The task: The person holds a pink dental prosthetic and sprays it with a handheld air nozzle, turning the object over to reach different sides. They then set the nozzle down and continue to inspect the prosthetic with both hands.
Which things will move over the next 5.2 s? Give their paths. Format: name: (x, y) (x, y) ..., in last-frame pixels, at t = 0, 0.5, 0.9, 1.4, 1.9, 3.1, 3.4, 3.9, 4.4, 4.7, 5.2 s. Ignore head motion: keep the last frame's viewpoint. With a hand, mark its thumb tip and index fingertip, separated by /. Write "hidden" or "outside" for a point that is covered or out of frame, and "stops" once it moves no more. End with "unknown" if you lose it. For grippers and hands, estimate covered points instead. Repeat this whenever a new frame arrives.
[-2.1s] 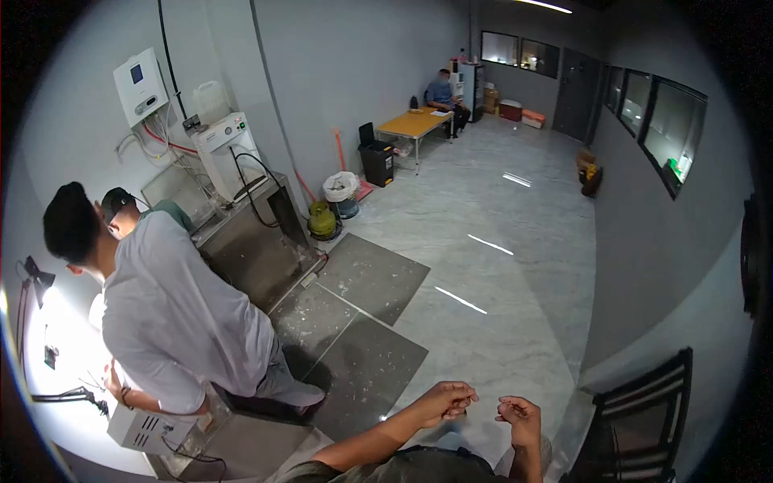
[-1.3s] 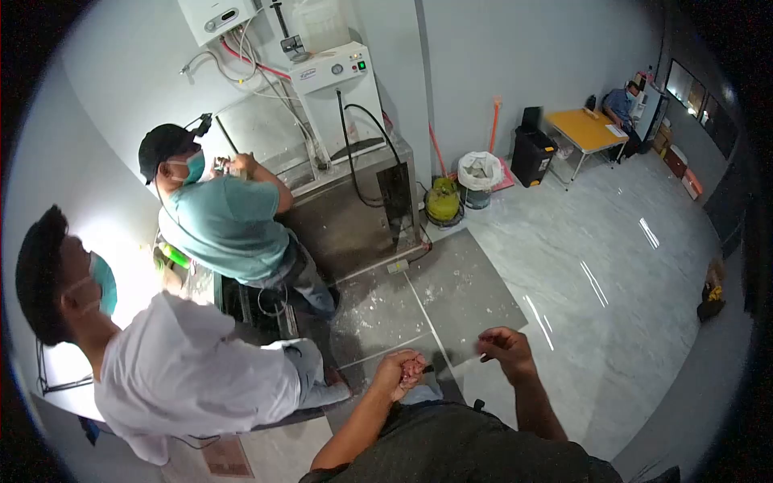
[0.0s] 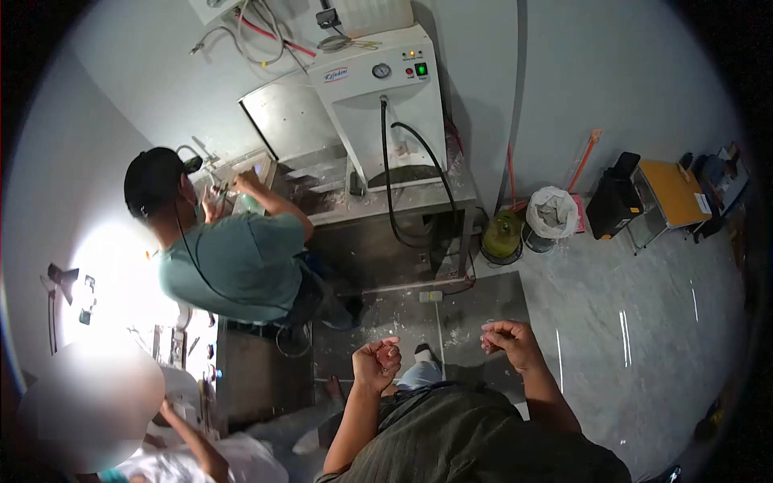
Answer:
pink dental prosthetic: (386, 354) (369, 254) (359, 233) (363, 224) hidden (343, 206) (335, 202) (328, 200) (313, 201) (308, 205) (319, 197)
white spray nozzle with black hose: (397, 136) (397, 136) (397, 136) (397, 136) (397, 136) (395, 131) (398, 146) (372, 157) (333, 146) (334, 150) (328, 147)
left hand: (377, 341)/(393, 340) (364, 242)/(373, 245) (346, 226)/(357, 225) (355, 215)/(361, 218) (380, 195)/(379, 194) (336, 199)/(342, 200) (335, 203)/(337, 201) (321, 198)/(331, 199) (308, 202)/(312, 204) (305, 207)/(308, 208) (314, 201)/(316, 201)
right hand: (489, 333)/(484, 329) (444, 241)/(446, 237) (420, 201)/(415, 196) (424, 204)/(420, 199) (403, 166)/(411, 148) (403, 147)/(404, 143) (413, 160)/(419, 156) (395, 174)/(398, 170) (359, 163)/(363, 160) (357, 168)/(359, 163) (349, 167)/(353, 165)

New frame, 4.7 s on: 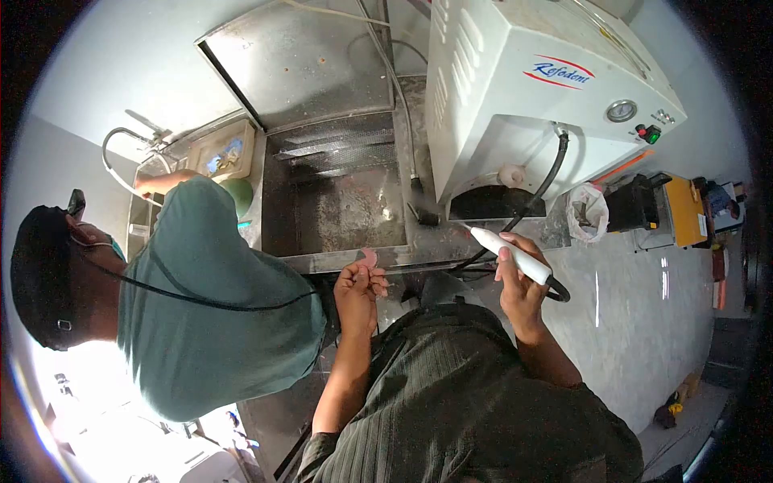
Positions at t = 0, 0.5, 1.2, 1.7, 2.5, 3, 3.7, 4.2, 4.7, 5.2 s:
pink dental prosthetic: (368, 258) (393, 253) (432, 251) (431, 253) (428, 339) (425, 380) (456, 470) outside outside outside
white spray nozzle with black hose: (510, 254) (504, 255) (488, 269) (484, 267) (429, 299) (425, 373) outside outside outside outside
left hand: (363, 265)/(367, 263) (386, 263)/(388, 259) (426, 261)/(428, 258) (425, 263)/(427, 259) (408, 333)/(409, 329) (428, 388)/(428, 385) (461, 477)/(461, 472) outside outside outside
right hand: (503, 252)/(505, 239) (494, 251)/(496, 243) (474, 272)/(481, 260) (469, 271)/(477, 257) (424, 305)/(425, 295) (426, 377)/(426, 370) outside outside outside outside

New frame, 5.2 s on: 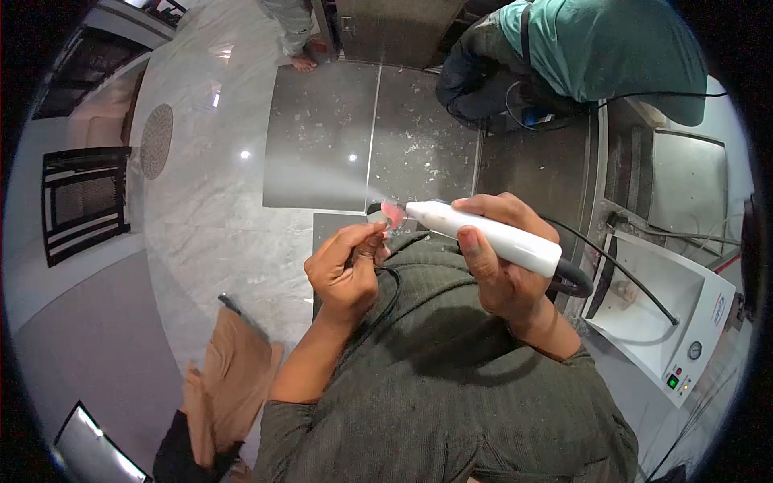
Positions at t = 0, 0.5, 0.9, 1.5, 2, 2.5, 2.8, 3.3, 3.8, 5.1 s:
pink dental prosthetic: (393, 214) (402, 218) (401, 222) (383, 242) (415, 226) (400, 226) (405, 215) (427, 228) (419, 229) (403, 226)
white spray nozzle with black hose: (486, 235) (494, 248) (496, 254) (542, 225) (555, 232) (555, 236) (549, 239) (548, 273) (520, 281) (517, 263)
left hand: (373, 231)/(379, 226) (386, 237)/(389, 232) (388, 242)/(389, 235) (370, 220)/(385, 229) (414, 231)/(413, 213) (408, 227)/(400, 192) (407, 230)/(402, 204) (419, 245)/(416, 237) (415, 247)/(412, 237) (399, 242)/(401, 227)
right hand: (459, 232)/(467, 212) (471, 242)/(474, 227) (477, 247)/(480, 231) (536, 216)/(529, 204) (551, 224)/(546, 212) (551, 227)/(545, 216) (544, 233)/(539, 222) (545, 269)/(541, 251) (502, 280)/(513, 260) (503, 258)/(503, 239)

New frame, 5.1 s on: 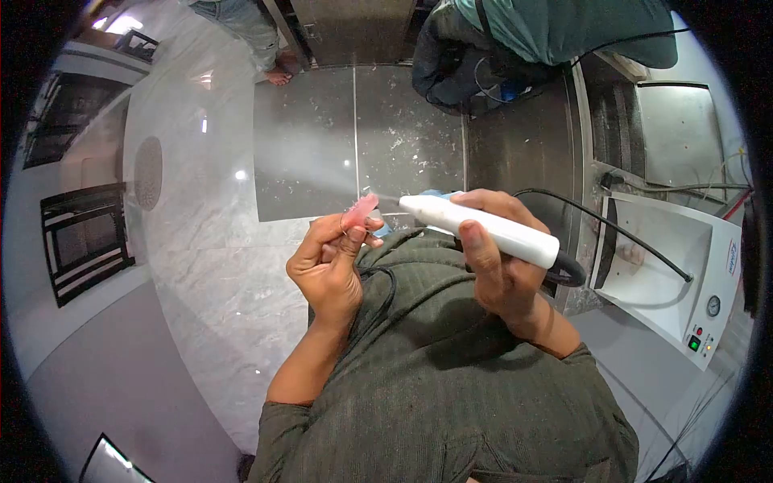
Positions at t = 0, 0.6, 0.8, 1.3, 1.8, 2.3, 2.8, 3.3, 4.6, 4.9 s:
pink dental prosthetic: (360, 211) (344, 206) (333, 219) (353, 202) (381, 194) (393, 195) (373, 200) (356, 197) (348, 207) (362, 199)
white spray nozzle with black hose: (481, 228) (508, 197) (523, 188) (520, 196) (515, 209) (492, 222) (481, 219) (490, 212) (505, 196) (506, 200)
left hand: (358, 228)/(358, 213) (332, 223)/(336, 217) (310, 212)/(323, 218) (354, 207)/(360, 196) (380, 212)/(381, 208) (391, 220)/(390, 214) (376, 224)/(377, 217) (344, 211)/(356, 211) (325, 203)/(348, 211) (365, 211)/(356, 197)
right hand: (462, 225)/(462, 206) (499, 189)/(493, 172) (521, 178)/(513, 163) (517, 187)/(508, 173) (510, 202)/(501, 186) (475, 221)/(474, 203) (463, 216)/(461, 203) (482, 207)/(473, 191) (503, 190)/(495, 174) (503, 196)/(496, 178)

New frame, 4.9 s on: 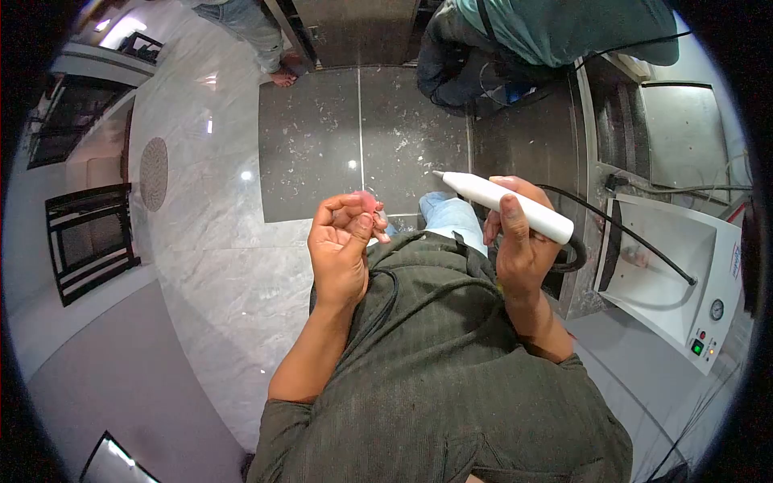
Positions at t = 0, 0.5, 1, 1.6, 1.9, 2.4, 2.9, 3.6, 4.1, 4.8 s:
pink dental prosthetic: (366, 203) (371, 204) (387, 200) (384, 184) (381, 190) (379, 200) (372, 208) (395, 217) (472, 199) (606, 136)
white spray nozzle with black hose: (508, 204) (520, 205) (524, 198) (523, 194) (497, 213) (464, 220) (447, 224) (489, 233) (561, 236) (654, 183)
left hand: (369, 215)/(360, 201) (370, 207)/(364, 191) (377, 204)/(373, 195) (374, 214)/(362, 210) (385, 220)/(365, 231) (387, 228)/(373, 233) (379, 234)/(369, 245) (393, 242)/(376, 256) (459, 221)/(444, 225) (598, 136)/(591, 122)
right hand: (505, 201)/(499, 182) (516, 201)/(510, 185) (521, 195)/(512, 179) (517, 190)/(510, 174) (485, 209)/(479, 196) (450, 217)/(446, 200) (428, 228)/(434, 211) (473, 232)/(474, 221) (554, 228)/(551, 220) (651, 175)/(649, 172)

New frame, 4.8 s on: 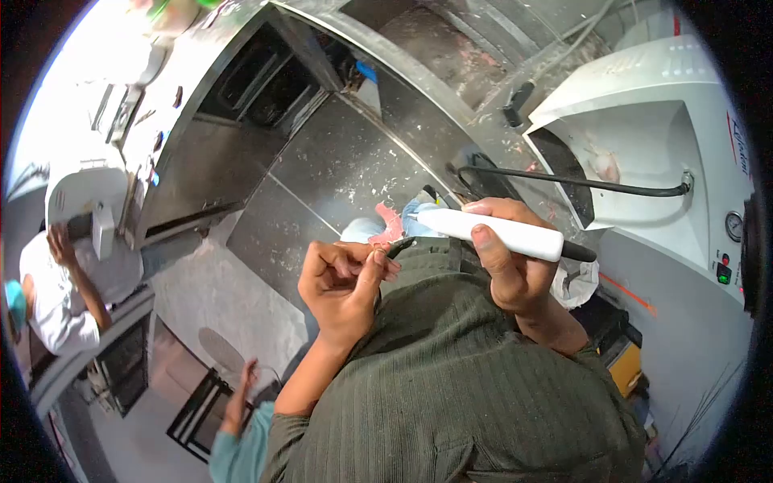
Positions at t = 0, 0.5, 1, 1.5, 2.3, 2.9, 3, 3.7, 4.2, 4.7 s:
pink dental prosthetic: (390, 225) (373, 116) (335, 69) (328, 58) (328, 60) (330, 53) (331, 54) (322, 49) (322, 39) (309, 52)
white spray nozzle with black hose: (490, 232) (518, 187) (438, 149) (369, 117) (388, 98) (388, 99) (394, 108) (383, 99) (414, 92) (376, 84)
left hand: (375, 252)/(349, 266) (350, 147)/(315, 146) (321, 104)/(277, 107) (308, 88)/(269, 89) (303, 87)/(265, 90) (297, 76)/(262, 73) (296, 69)/(263, 66) (287, 68)/(259, 68) (283, 47)/(304, 34) (281, 63)/(294, 52)
right hand: (476, 230)/(479, 212) (513, 197)/(532, 173) (431, 148)/(467, 135) (381, 123)/(413, 97) (383, 111)/(391, 71) (389, 114)/(401, 73) (395, 120)/(411, 81) (375, 112)/(383, 67) (434, 84)/(445, 79) (373, 83)/(397, 70)

